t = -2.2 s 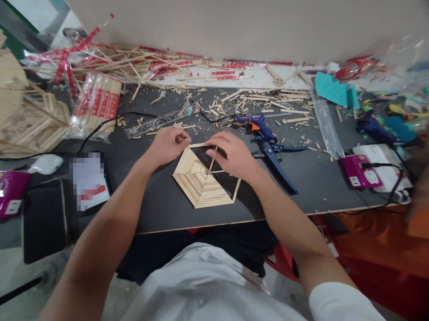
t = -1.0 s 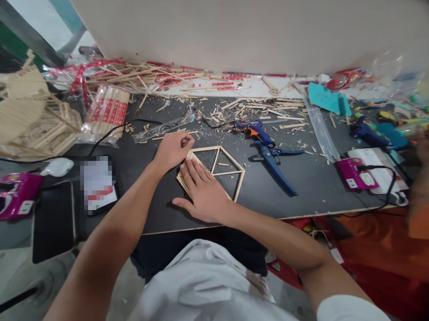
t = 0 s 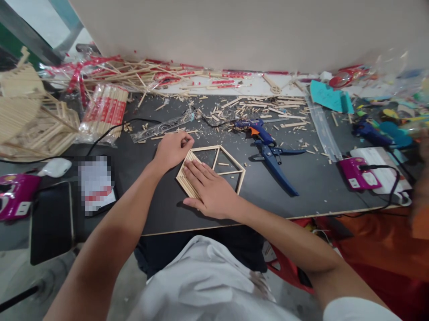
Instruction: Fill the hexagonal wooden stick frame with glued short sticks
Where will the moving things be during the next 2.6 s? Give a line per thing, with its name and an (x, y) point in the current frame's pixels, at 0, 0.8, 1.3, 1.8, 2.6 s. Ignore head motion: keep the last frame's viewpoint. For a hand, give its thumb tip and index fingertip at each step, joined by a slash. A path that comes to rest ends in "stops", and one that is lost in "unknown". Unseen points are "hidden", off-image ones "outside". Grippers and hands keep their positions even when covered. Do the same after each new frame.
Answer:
left hand: (192, 141)/(192, 143) (193, 141)/(193, 143) (193, 142)/(194, 143) (188, 137)/(189, 138) (176, 134)/(177, 137)
right hand: (180, 205)/(183, 169) (225, 149)/(227, 152) (205, 208)/(191, 176) unknown

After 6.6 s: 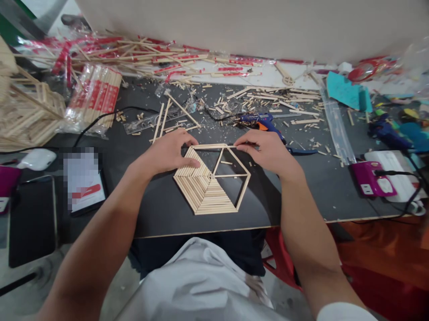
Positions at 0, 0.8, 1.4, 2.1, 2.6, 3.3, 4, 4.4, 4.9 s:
wooden stick: (218, 146) (256, 125) (238, 131) (224, 148) (222, 148) stops
left hand: (201, 166)/(196, 147) (199, 151)/(199, 144) (195, 143)/(195, 147) (195, 147)/(195, 150) (192, 146)/(194, 149) (191, 147)/(195, 152) stops
right hand: (238, 146)/(234, 149) (243, 133)/(248, 135) (257, 118)/(255, 124) (239, 149)/(235, 151) (236, 150)/(234, 152) (236, 149)/(234, 151) (233, 149)/(229, 151) (230, 149)/(228, 150) (226, 150)/(226, 150)

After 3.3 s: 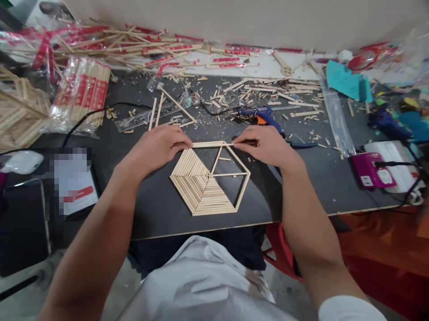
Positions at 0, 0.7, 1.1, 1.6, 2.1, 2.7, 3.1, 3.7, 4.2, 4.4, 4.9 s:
wooden stick: (220, 144) (219, 144) (218, 144) (217, 143) (218, 142) (216, 140) (214, 141) (213, 139) (223, 135) (225, 132) (220, 121)
blue cutting pliers: (296, 145) (296, 145) (296, 145) (296, 145) (296, 145) (296, 145) (296, 145) (296, 145) (296, 145) (296, 145) (290, 162)
left hand: (186, 143)/(192, 149) (183, 146)/(191, 151) (183, 148)/(189, 151) (185, 145)/(188, 151) (208, 149)/(208, 145) (205, 145)/(207, 145) (203, 144)/(205, 146) (201, 144)/(204, 144) (202, 143)/(203, 140) (202, 140)/(203, 140) (200, 135)/(202, 146)
right hand: (234, 145)/(232, 147) (231, 145)/(227, 146) (228, 145)/(225, 145) (224, 145)/(223, 146) (223, 145)/(223, 145) (218, 141)/(214, 144) (215, 142)/(211, 144) (213, 142)/(208, 142) (275, 137)/(274, 125) (285, 166)/(304, 140) (290, 174)/(294, 152)

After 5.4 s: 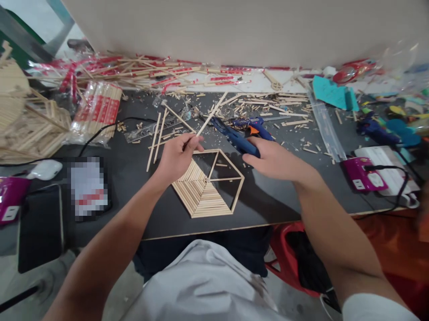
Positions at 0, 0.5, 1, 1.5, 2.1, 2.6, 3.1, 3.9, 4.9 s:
wooden stick: (209, 119) (204, 120) (203, 120) (203, 121) (202, 121) (201, 121) (204, 128) (199, 147) (187, 139)
blue cutting pliers: (239, 140) (215, 139) (214, 140) (213, 141) (212, 140) (210, 140) (209, 148) (208, 162) (260, 155)
left hand: (197, 138)/(202, 147) (197, 137)/(201, 147) (197, 138)/(202, 150) (196, 139)/(201, 152) (195, 139)/(201, 151) (194, 139)/(200, 151) (194, 143)/(198, 158) (189, 167)/(186, 172) (183, 146)/(184, 150)
right hand: (245, 158)/(248, 157) (225, 154)/(227, 155) (226, 155)/(231, 156) (226, 155)/(230, 157) (210, 148)/(228, 157) (208, 145)/(227, 156) unknown

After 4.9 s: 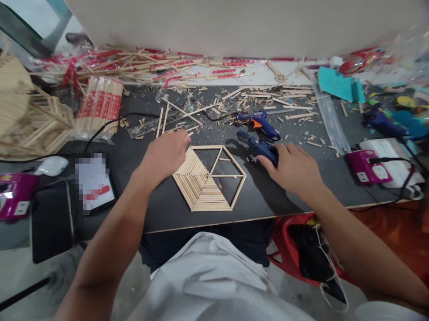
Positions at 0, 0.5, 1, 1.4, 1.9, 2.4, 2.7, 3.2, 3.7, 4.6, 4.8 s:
wooden stick: (190, 134) (207, 145) (209, 139) (208, 140) (205, 148) (204, 148) (204, 148) (206, 147) (207, 147) (204, 147) (212, 147)
blue cutting pliers: (263, 149) (281, 159) stops
left hand: (186, 140)/(186, 145) (207, 145)/(207, 146) (209, 143)/(208, 142) (199, 142)/(200, 141) (192, 144)/(192, 147) (192, 145)/(193, 147) (193, 144)/(192, 147) (197, 148)/(194, 148) (198, 148)/(194, 149) (190, 126)/(192, 125) (210, 147)/(208, 150)
right hand: (260, 157)/(272, 154) (278, 166)/(290, 148) (214, 142)/(211, 144) (223, 142)/(220, 144) (221, 151)/(219, 152) (217, 150)/(216, 152) (217, 150)/(216, 152) (217, 150)/(217, 150) (220, 147)/(219, 148) stops

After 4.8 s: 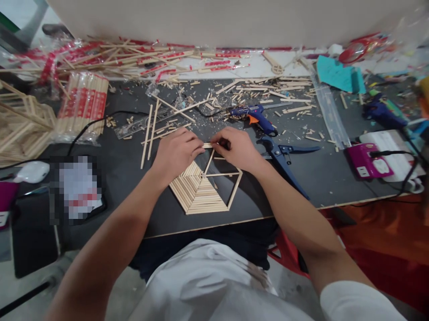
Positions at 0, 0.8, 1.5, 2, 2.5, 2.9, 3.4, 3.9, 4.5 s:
wooden stick: (206, 145) (141, 98) (144, 99) (166, 118) (174, 125) (148, 111) (167, 114) (175, 117) (177, 117)
blue hot glue gun: (254, 115) (253, 115) (234, 109) (223, 118) (223, 117) (217, 122) (212, 125) stops
left hand: (203, 146)/(202, 149) (149, 96)/(138, 93) (141, 94)/(149, 111) (178, 121)/(173, 127) (182, 133)/(179, 136) (157, 114)/(154, 118) (169, 116)/(174, 122) (175, 121)/(178, 127) (177, 123)/(180, 127)
right hand: (214, 145)/(212, 146) (251, 124)/(256, 117) (225, 130)/(235, 117) (223, 135)/(226, 123) (222, 136)/(227, 127) (219, 138)/(222, 127) (220, 140)/(218, 128) stops

